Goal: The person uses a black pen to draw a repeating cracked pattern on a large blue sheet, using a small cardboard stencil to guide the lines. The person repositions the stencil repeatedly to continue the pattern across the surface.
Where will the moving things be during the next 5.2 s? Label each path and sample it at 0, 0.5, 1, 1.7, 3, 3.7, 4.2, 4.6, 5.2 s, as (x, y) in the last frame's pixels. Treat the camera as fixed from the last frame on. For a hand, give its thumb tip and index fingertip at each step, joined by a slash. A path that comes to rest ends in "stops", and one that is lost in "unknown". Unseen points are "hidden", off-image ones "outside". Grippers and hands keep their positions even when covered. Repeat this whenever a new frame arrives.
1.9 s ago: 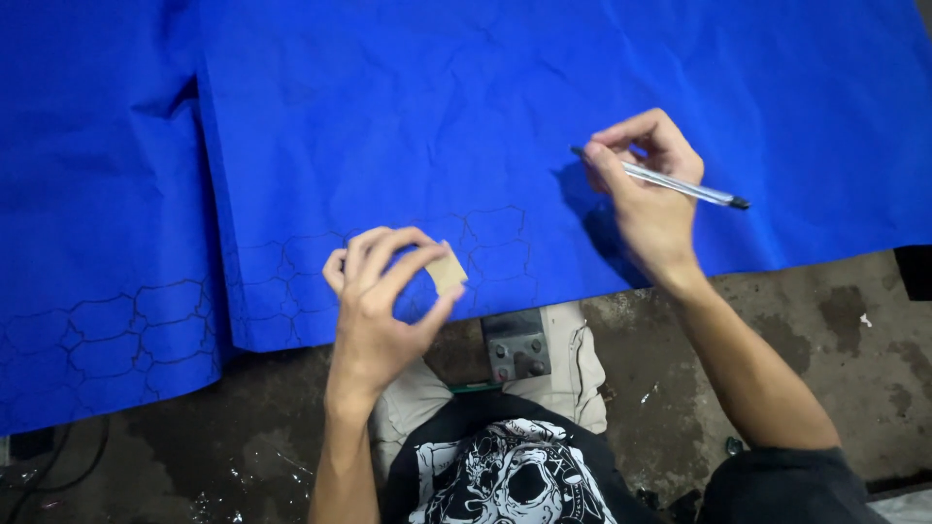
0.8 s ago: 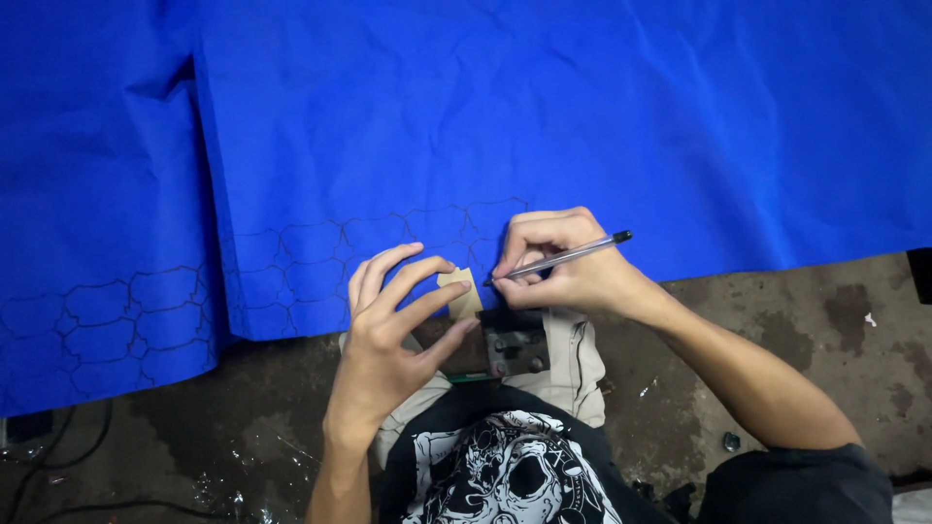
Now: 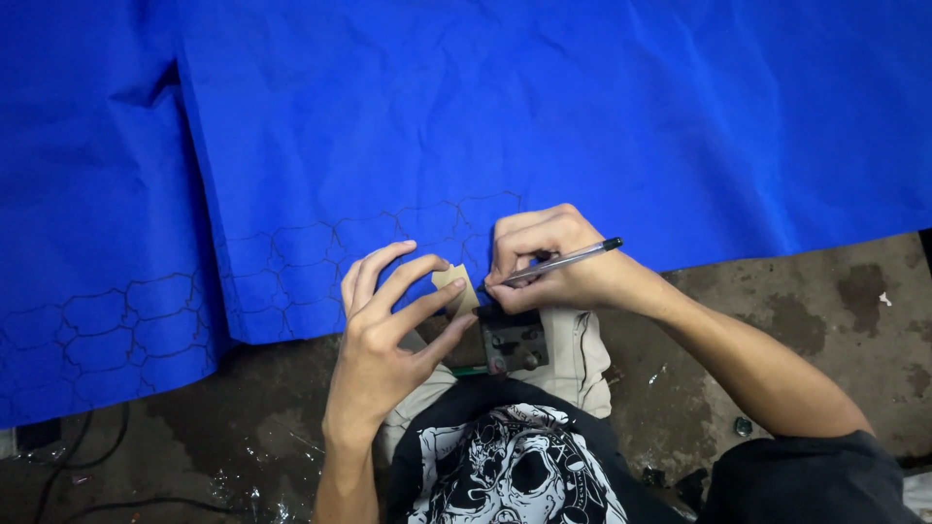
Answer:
clear ballpoint pen with black ends: (552, 263) (552, 266) (554, 266) (552, 268) (550, 266) (565, 238) (550, 261) (550, 260) (557, 266)
small tan cardboard stencil: (456, 290) (456, 290) (456, 289) (454, 289) (455, 290) (437, 287) stops
left hand: (470, 316)/(463, 291) (473, 315)/(463, 290) (472, 313)/(463, 290) (470, 314)/(463, 290) (470, 316)/(463, 290) (457, 306)/(447, 280) stops
right hand: (486, 289)/(512, 290) (484, 287)/(513, 289) (483, 290)/(514, 292) (484, 296)/(515, 296) (481, 282)/(513, 287) (492, 269)/(505, 261) (481, 285)/(491, 281) (480, 283)/(496, 282) (486, 295)/(508, 293)

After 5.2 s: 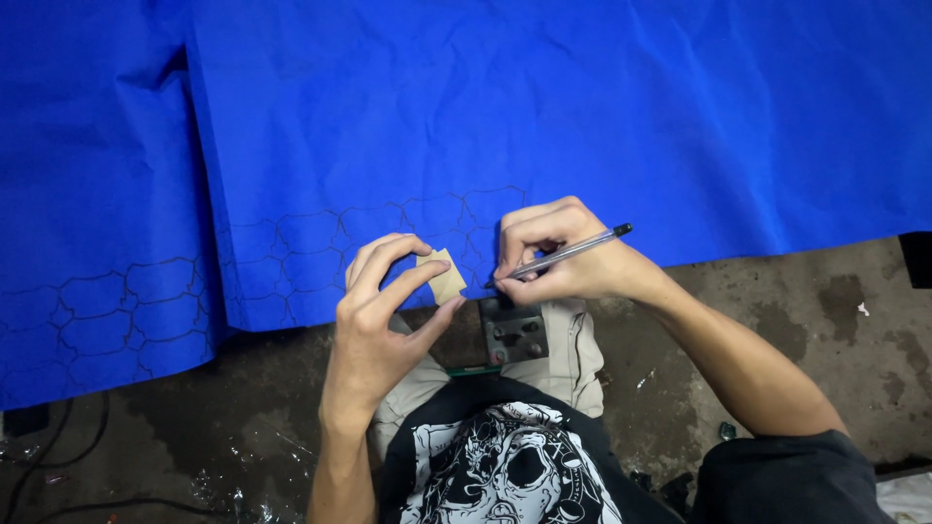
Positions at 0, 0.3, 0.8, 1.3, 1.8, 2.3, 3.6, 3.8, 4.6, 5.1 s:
clear ballpoint pen with black ends: (559, 256) (556, 258) (558, 258) (561, 258) (563, 259) (553, 247) (592, 227) (571, 242) (567, 248) (626, 193)
right hand: (489, 283)/(510, 281) (488, 286)/(515, 285) (486, 287)/(521, 285) (490, 291)/(522, 288) (490, 295)/(519, 293) (481, 265)/(500, 266) (509, 236)/(529, 236) (494, 255)/(511, 254) (490, 262)/(518, 267) (571, 158)/(577, 182)

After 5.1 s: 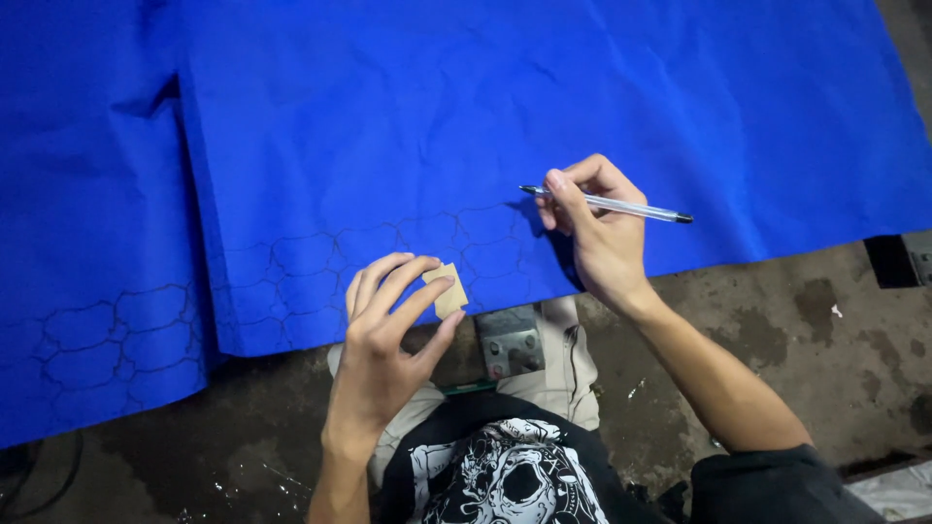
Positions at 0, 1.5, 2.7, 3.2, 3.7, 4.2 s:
clear ballpoint pen with black ends: (606, 204) (632, 240) (633, 241) (627, 239) stops
small tan cardboard stencil: (446, 290) (540, 267) (546, 267) stops
left hand: (457, 310)/(452, 289) (525, 281)/(535, 233) (521, 271)/(533, 225) (519, 266)/(531, 216) (512, 253)/(524, 196) (518, 257)/(532, 204)
right hand: (553, 173)/(560, 195) (558, 265)/(558, 249) (556, 268)/(558, 254) (556, 273)/(555, 254) stops

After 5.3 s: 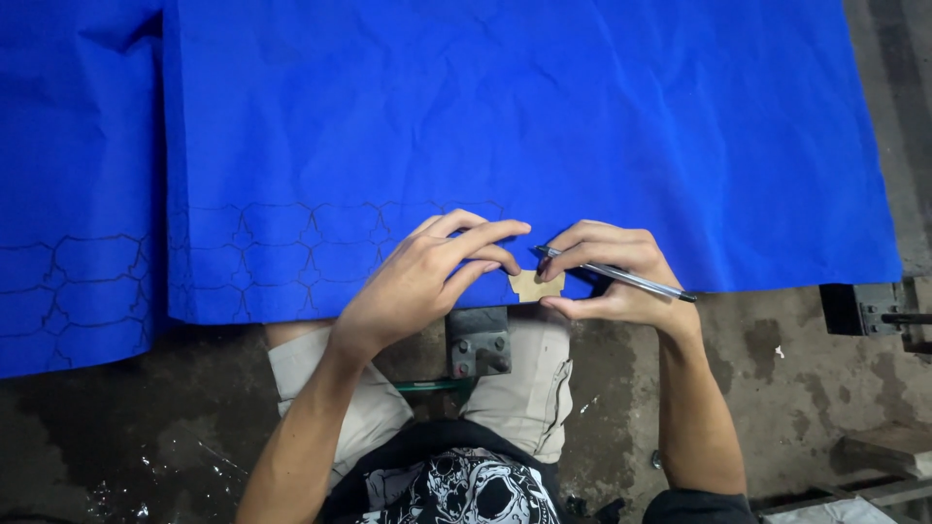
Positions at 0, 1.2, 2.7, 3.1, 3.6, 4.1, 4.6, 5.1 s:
clear ballpoint pen with black ends: (613, 274) (615, 275) (653, 229) (643, 261) (632, 278) (628, 281) (628, 282) (635, 287)
left hand: (498, 263)/(530, 232) (499, 264)/(530, 236) (534, 294)/(515, 294) (535, 297)/(524, 295) (531, 305)/(522, 305) stops
right hand: (540, 302)/(544, 282) (540, 305)/(544, 284) (603, 205)/(590, 185) (578, 265)/(580, 249) (566, 292)/(581, 305) stops

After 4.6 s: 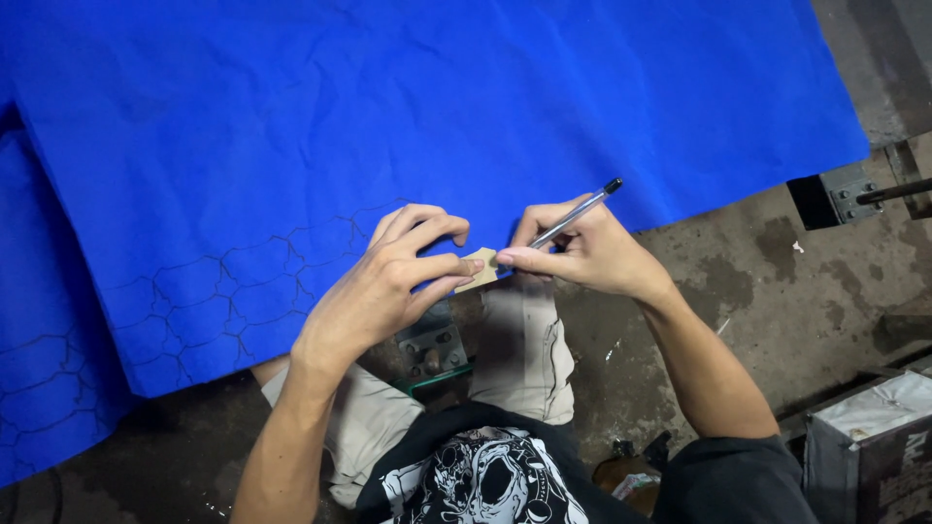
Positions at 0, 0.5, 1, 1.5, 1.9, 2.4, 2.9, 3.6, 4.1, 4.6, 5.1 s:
clear ballpoint pen with black ends: (558, 227) (564, 231) (564, 232) (568, 234) (576, 224) (566, 224) (567, 226) (570, 223) (571, 226) (577, 245) (537, 252)
left hand: (469, 278)/(467, 279) (469, 278)/(467, 279) (470, 279)/(468, 280) (469, 279)/(467, 280) (470, 279)/(468, 280) (470, 280)/(470, 280) (468, 279)/(469, 281) (469, 279)/(470, 282) (469, 278)/(468, 281) (474, 269)/(465, 267) (471, 269)/(468, 260)
right hand: (498, 259)/(510, 263) (497, 260)/(511, 264) (499, 262)/(517, 267) (501, 257)/(521, 265) (507, 244)/(531, 258) (502, 246)/(521, 259) (501, 254)/(518, 259) (504, 244)/(521, 251) (504, 239)/(524, 250) (509, 230)/(491, 212) (466, 292)/(471, 278)

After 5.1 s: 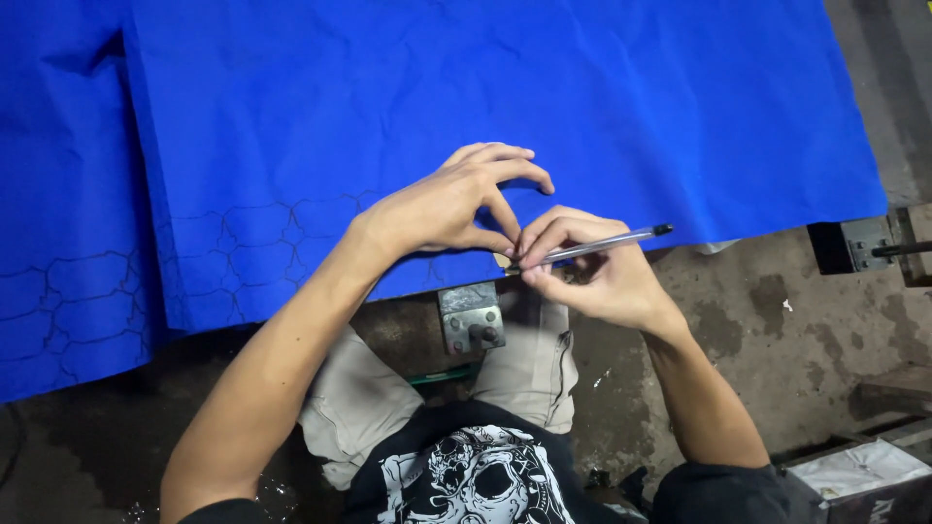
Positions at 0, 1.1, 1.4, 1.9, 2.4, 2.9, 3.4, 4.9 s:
clear ballpoint pen with black ends: (590, 247) (576, 255) (577, 255) (576, 254) (547, 236) (547, 228) (553, 230) (604, 240)
left hand: (513, 260)/(512, 251) (516, 262)/(523, 255) (518, 262)/(525, 255) (515, 263)/(524, 255) (510, 261)/(518, 255) (508, 264)/(518, 257) (510, 264)/(520, 257) (521, 261)/(534, 254)
right hand: (516, 276)/(522, 264) (505, 268)/(514, 269) (505, 270)/(516, 271) (505, 270)/(512, 273) (505, 266)/(505, 258) (505, 273)/(501, 261) (508, 275)/(502, 267) (532, 246)/(538, 222)

